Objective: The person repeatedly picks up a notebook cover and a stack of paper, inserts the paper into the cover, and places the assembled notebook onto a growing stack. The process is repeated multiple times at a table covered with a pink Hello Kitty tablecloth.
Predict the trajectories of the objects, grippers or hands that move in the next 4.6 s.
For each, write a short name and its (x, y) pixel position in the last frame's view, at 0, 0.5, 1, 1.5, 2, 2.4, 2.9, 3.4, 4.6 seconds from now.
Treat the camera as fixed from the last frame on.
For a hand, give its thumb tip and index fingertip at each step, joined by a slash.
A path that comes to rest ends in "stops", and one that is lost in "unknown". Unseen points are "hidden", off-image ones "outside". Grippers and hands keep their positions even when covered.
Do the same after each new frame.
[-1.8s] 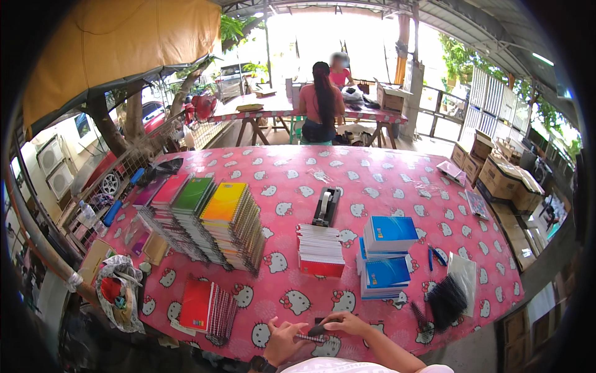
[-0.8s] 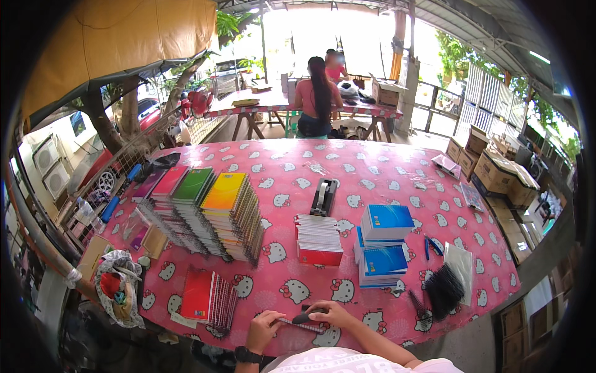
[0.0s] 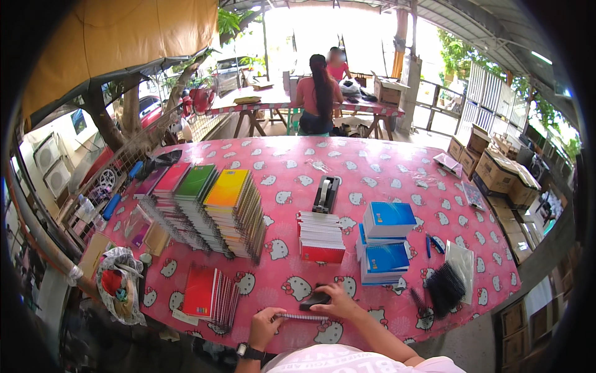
black curved rubber pad: (314, 300) (327, 289) (327, 289) (327, 289) (327, 289) (327, 289) (331, 305) (336, 296) (336, 296)
red notebook: (301, 323) (303, 311) (305, 317) (310, 323) (304, 327) (263, 313) (203, 295) stops
red notebook: (322, 254) (322, 254) (322, 254) (322, 254) (322, 254) (322, 254) (322, 254) (317, 250) (293, 311)
left hand: (286, 320)/(284, 311) (298, 306)/(298, 297) (298, 307)/(296, 303) (296, 312)/(295, 307) (300, 311)/(298, 307) (264, 298)/(261, 296) (212, 268)/(211, 264) (220, 292)/(203, 265) (293, 313)/(298, 305)
right hand: (311, 308)/(316, 292) (308, 309)/(307, 300) (305, 309)/(305, 303) (304, 313)/(302, 304) (301, 312)/(303, 307) (292, 306)/(292, 284) (332, 319)/(327, 301) (322, 247)/(321, 240) (424, 285)/(425, 284)

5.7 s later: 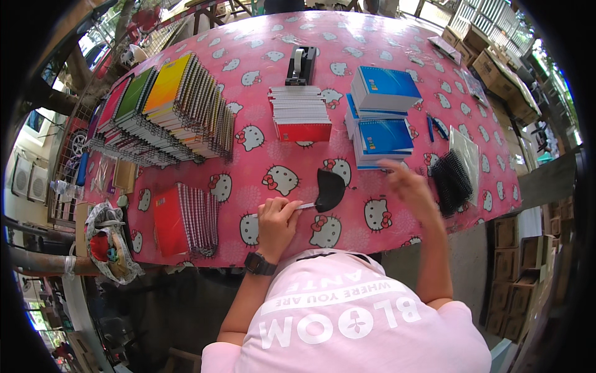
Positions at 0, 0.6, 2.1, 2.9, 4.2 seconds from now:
black curved rubber pad: (330, 188) (330, 188) (325, 192) (317, 205) (299, 204)
red notebook: (294, 210) (291, 211) (285, 218) (291, 228) (286, 218)
black spiral binding coil: hidden (320, 194) (337, 221) (308, 224) (294, 212)
left hand: (300, 211)/(299, 204) (304, 211)/(303, 200) (315, 218)/(311, 210) (303, 226)/(295, 201) (277, 215)/(272, 205)
right hand: (387, 180)/(380, 170) (318, 197)/(311, 184) (327, 213)/(320, 185) (319, 215)/(313, 209) (304, 206)/(297, 203)

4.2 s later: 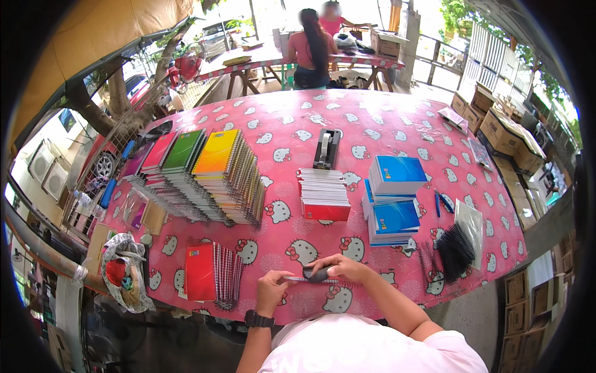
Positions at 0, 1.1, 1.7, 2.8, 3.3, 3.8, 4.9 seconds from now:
black curved rubber pad: (317, 273) (325, 261) stops
red notebook: (304, 284) (303, 286) (303, 294) (203, 255) (198, 266) stops
red notebook: (326, 213) (326, 213) (326, 213) (326, 213) (324, 210) (301, 258) (316, 283)
left hand: (294, 282)/(291, 273) (295, 276)/(294, 271) (295, 276)/(294, 271) (186, 273)/(181, 269) (206, 281)/(191, 270) (254, 281)/(236, 258) (314, 283)/(316, 279)
right hand: (320, 276)/(313, 273) (306, 278)/(302, 269) (300, 280)/(299, 269) (325, 247)/(325, 233) (337, 207)/(335, 200) (322, 255)/(319, 249) (429, 253)/(430, 250)

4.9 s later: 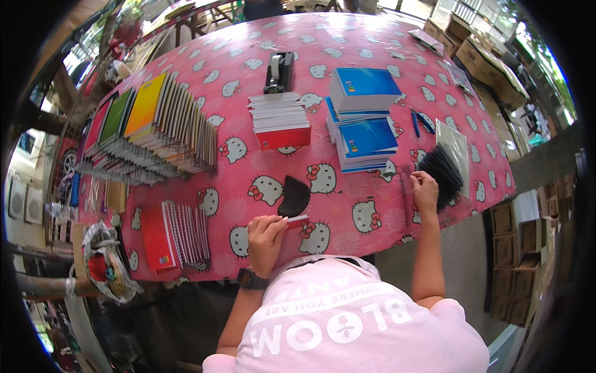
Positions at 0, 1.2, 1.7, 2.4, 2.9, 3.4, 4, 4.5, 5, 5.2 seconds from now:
black curved rubber pad: (294, 196) (294, 196) (294, 196) (292, 196) (310, 204) (305, 213) (289, 209) (288, 217) (277, 219) (281, 205)
red notebook: (285, 225) (285, 228) (285, 229) (271, 232) (279, 239) (282, 240) (280, 232) (280, 242) (279, 239) (280, 235)
black spiral binding coil: (410, 191) (321, 216) (317, 221) (320, 229) (325, 231) (296, 232) (283, 220) (285, 229) (283, 232) (283, 227)
left hand: (283, 225)/(285, 220) (290, 229)/(288, 223) (291, 229)/(289, 223) (308, 234)/(301, 230) (295, 235)/(286, 230) (292, 238)/(285, 224) (277, 227)/(258, 209) (268, 236)/(262, 228) (260, 238)/(257, 224) (263, 236)/(258, 227)
right hand: (410, 177)/(412, 173) (314, 224)/(307, 219) (314, 228)/(306, 220) (302, 204)/(296, 184) (312, 217)/(307, 207) (305, 226)/(302, 220) (281, 216)/(281, 212) (299, 215)/(289, 215) (285, 224)/(278, 218) (282, 218)/(278, 202)

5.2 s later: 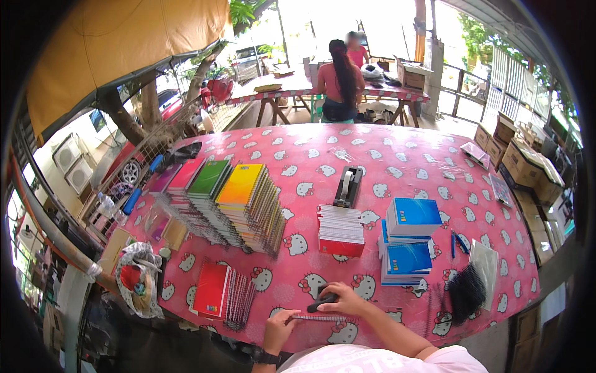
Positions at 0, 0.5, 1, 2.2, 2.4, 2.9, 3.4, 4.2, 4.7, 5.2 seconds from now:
red notebook: (315, 324) (303, 325) (305, 325) (307, 322) (306, 323) (309, 327) (309, 332) (305, 316) (237, 296) (206, 294)
left hand: (299, 320)/(298, 312) (303, 323)/(299, 316) (300, 322)/(299, 317) (299, 318)/(297, 314) (301, 319)/(299, 315) (303, 321)/(300, 318) (305, 323)/(304, 319) (298, 318)/(287, 302) (223, 308)/(220, 299) (189, 306)/(185, 292)
right hand: (321, 311)/(321, 297) (307, 327)/(303, 316) (309, 323)/(305, 315) (304, 320)/(304, 310) (302, 322)/(305, 313) (303, 320)/(306, 314) (306, 325)/(311, 317) (300, 307)/(302, 302) (287, 291)/(282, 281) (217, 273)/(215, 260)

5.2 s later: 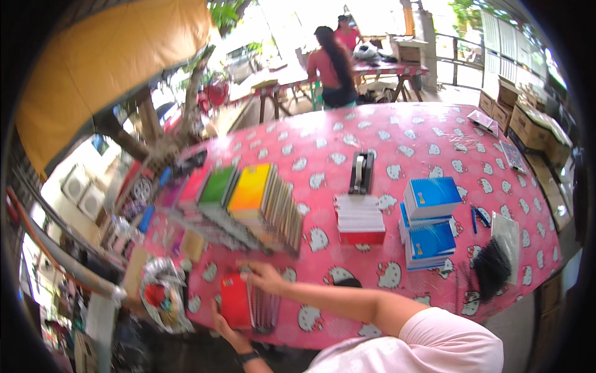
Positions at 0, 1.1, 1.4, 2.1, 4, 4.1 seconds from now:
black curved rubber pad: (347, 283) (347, 283) (350, 285) (309, 274) stops
red notebook: (361, 238) (361, 235) (359, 231) (349, 297) (354, 309) (354, 309)
left hand: (219, 315)/(213, 301) (254, 313)/(248, 306) (361, 307)/(365, 289) (350, 298)/(332, 279) (362, 309)/(365, 304) (362, 310)/(366, 305)
right hand: (244, 279)/(240, 266) (374, 229)/(374, 224) (371, 232)/(373, 229) (362, 294)/(365, 290) (445, 281)/(455, 276) (446, 280)/(456, 276)

